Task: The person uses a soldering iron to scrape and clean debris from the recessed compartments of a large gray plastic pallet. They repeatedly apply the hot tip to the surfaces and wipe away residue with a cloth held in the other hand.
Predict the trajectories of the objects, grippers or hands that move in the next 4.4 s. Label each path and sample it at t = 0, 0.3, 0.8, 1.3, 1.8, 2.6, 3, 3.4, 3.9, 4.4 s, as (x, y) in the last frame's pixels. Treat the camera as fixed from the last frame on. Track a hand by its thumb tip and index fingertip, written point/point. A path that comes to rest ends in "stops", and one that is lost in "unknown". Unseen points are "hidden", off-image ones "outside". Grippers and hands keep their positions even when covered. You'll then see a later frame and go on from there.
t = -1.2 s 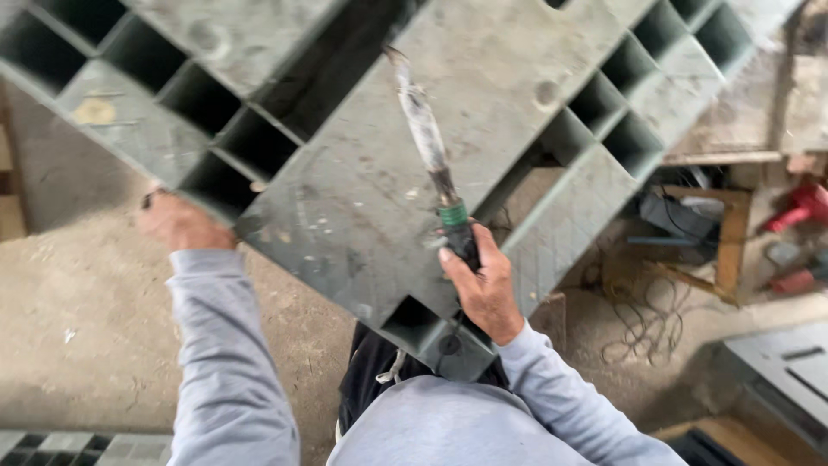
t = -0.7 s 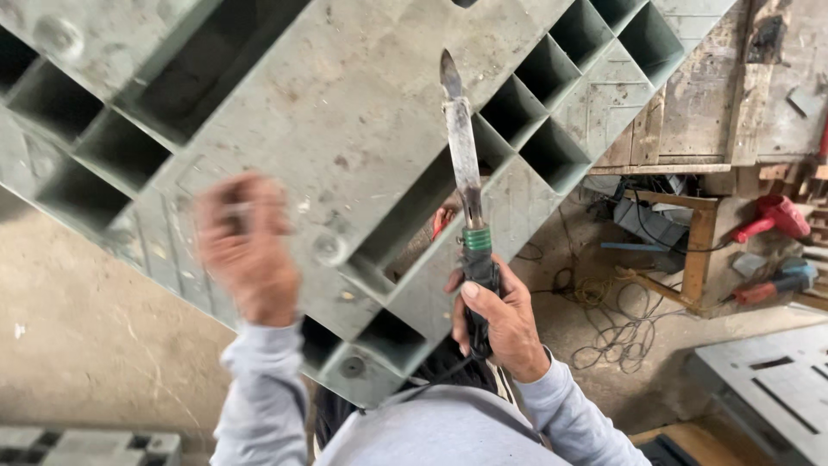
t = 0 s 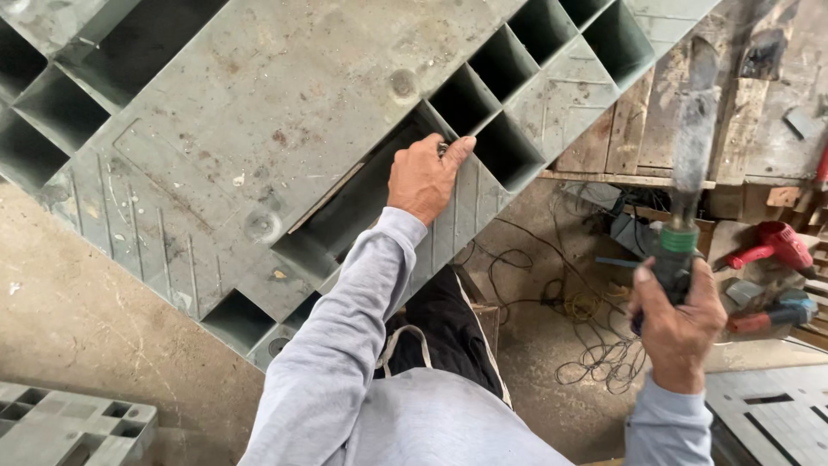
large gray plastic pallet: (298, 123) (268, 131) (375, 64) (377, 66) (378, 84) outside (343, 59) stops
soldering iron with green and black handle: (684, 207) (582, 137) (540, 46) (540, 28) (489, 14) (445, 1) (428, 21) (450, 16) (482, 29) (486, 33)
left hand: (475, 138)/(443, 169) (432, 133)/(412, 164) (362, 171)/(341, 188) (341, 162)/(319, 175) (290, 120)/(272, 149) (215, 138)/(210, 158) (204, 117)/(201, 135) (191, 103)/(181, 115) (355, 112)/(345, 113) (357, 107)/(356, 125)
right hand: (642, 269)/(650, 263) (557, 214)/(563, 205) (525, 94)/(528, 83) (522, 93)/(531, 85) (491, 100)/(494, 87) (453, 92)/(461, 75) (439, 101)/(449, 79) (449, 110)/(458, 86) (499, 113)/(502, 83) (518, 119)/(515, 95)

